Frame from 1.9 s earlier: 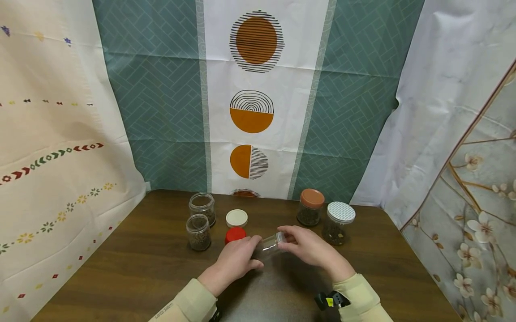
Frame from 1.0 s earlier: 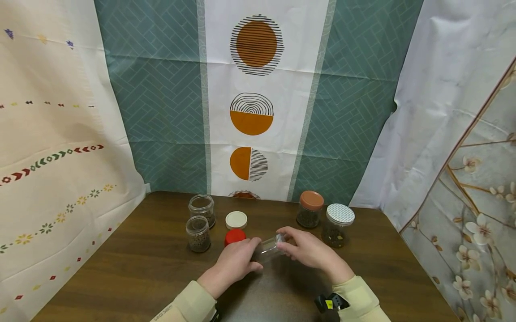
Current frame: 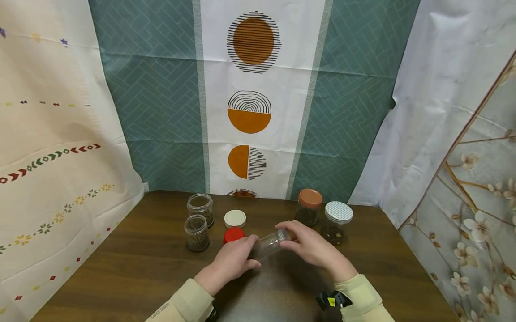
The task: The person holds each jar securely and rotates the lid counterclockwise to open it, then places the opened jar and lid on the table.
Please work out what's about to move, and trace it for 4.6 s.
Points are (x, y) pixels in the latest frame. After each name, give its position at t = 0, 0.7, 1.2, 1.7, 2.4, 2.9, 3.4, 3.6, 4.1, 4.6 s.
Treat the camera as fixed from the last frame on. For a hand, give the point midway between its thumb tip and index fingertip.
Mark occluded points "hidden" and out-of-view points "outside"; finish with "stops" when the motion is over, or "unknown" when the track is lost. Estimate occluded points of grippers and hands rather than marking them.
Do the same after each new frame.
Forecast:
small slim glass jar: (268, 244) (267, 236) (270, 227) (272, 214) (271, 210) (268, 208) stops
small gray lid: (284, 235) (294, 232) (288, 231) (282, 228) (278, 221) (276, 220) (276, 220) (279, 220) stops
left hand: (257, 255) (262, 248) (266, 236) (268, 224) (266, 217) (265, 214) (264, 210) (263, 204) stops
right hand: (276, 237) (286, 233) (283, 233) (277, 230) (276, 225) (275, 223) (274, 220) (276, 219) (282, 214) (296, 206)

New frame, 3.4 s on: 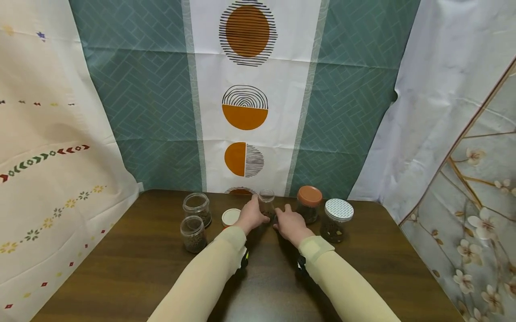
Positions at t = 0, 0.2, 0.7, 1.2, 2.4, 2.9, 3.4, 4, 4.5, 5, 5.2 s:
wide glass jar with orange lid: (307, 210) (307, 210) (307, 210) hidden (296, 217) (292, 227) (292, 239) (285, 250) (278, 258) stops
orange lid: (310, 195) (310, 195) (310, 195) (310, 195) (302, 201) (299, 208) (299, 219) (291, 227) (282, 234) stops
left hand: (262, 208) (262, 203) (258, 200) (259, 204) (262, 225) (260, 232) (259, 239) (255, 242) (249, 244) stops
right hand: (273, 218) (275, 218) (281, 213) (295, 205) (293, 216) (290, 225) (289, 236) (283, 247) (275, 241) (273, 234) (272, 235)

